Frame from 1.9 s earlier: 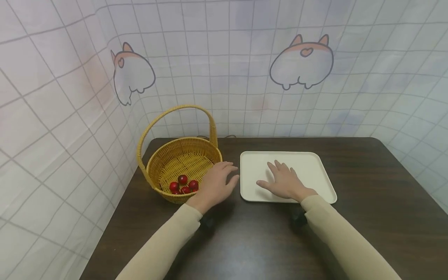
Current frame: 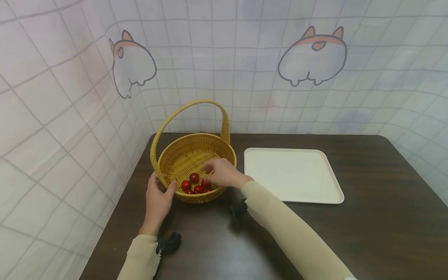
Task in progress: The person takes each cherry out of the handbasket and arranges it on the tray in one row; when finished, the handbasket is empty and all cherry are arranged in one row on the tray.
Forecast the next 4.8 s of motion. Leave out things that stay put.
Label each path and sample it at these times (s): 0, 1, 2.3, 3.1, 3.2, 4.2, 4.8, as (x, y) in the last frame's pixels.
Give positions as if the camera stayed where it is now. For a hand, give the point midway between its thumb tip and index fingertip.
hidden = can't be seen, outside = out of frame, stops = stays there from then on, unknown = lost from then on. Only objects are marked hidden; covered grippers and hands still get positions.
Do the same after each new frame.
red cherry: (206, 184) (204, 173) (260, 158) (257, 167) (255, 168) (253, 171) (251, 172)
right hand: (204, 173) (202, 175) (254, 158) (252, 166) (251, 167) (250, 170) (249, 171)

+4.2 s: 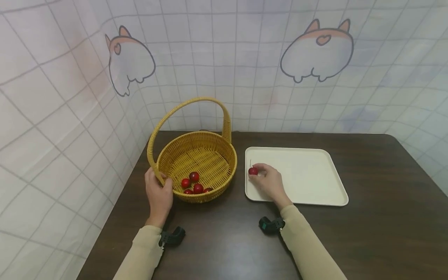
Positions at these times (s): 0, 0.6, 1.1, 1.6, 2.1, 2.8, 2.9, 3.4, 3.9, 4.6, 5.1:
red cherry: (198, 188) (198, 188) (198, 188) (198, 188) (198, 188) (198, 188) (198, 189) (195, 191) (197, 187) (213, 163) (233, 162)
right hand: (250, 170) (249, 171) (254, 164) (239, 162) (215, 163) (195, 180) (194, 183) (195, 187) (197, 185) (211, 160) (229, 160)

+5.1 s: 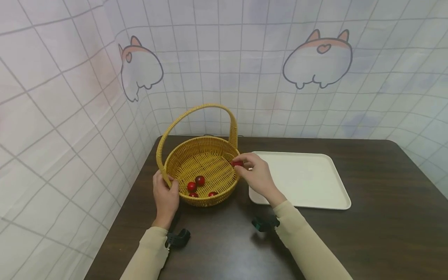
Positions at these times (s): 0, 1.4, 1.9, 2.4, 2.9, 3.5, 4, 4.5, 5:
red cherry: (238, 163) (267, 168) (266, 173) stops
right hand: (234, 163) (263, 167) (262, 172) (263, 174) (262, 175) (263, 175) (267, 170) (255, 164) (223, 169)

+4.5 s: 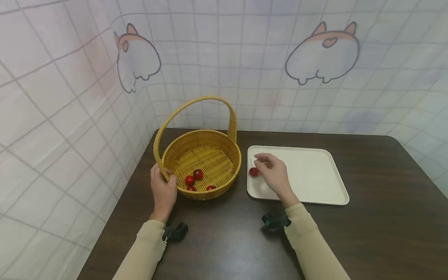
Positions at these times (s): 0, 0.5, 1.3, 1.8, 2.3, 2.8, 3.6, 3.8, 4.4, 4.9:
dark red cherry: (211, 188) (211, 188) (211, 188) hidden hidden hidden (212, 164) (218, 162) (254, 158) (273, 166)
right hand: (254, 159) (221, 164) (206, 179) (205, 186) (207, 187) (205, 182) (207, 165) (215, 162) (250, 158) (268, 164)

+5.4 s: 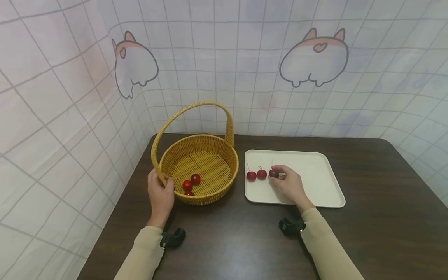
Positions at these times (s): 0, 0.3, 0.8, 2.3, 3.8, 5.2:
right hand: (269, 172) (269, 173) (268, 173) (272, 161) (201, 163) (197, 180)

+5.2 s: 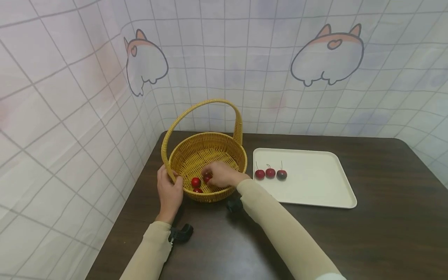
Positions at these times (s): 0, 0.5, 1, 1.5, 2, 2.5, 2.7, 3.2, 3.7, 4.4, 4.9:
red cherry: (207, 177) (207, 172) (209, 164) (222, 160) (240, 158) (271, 159) (281, 160) (291, 163) (298, 165) (295, 171) (294, 174)
right hand: (205, 178) (203, 173) (207, 164) (220, 159) (237, 157) (266, 157) (276, 158) (288, 160) (292, 163) (291, 171) (289, 173)

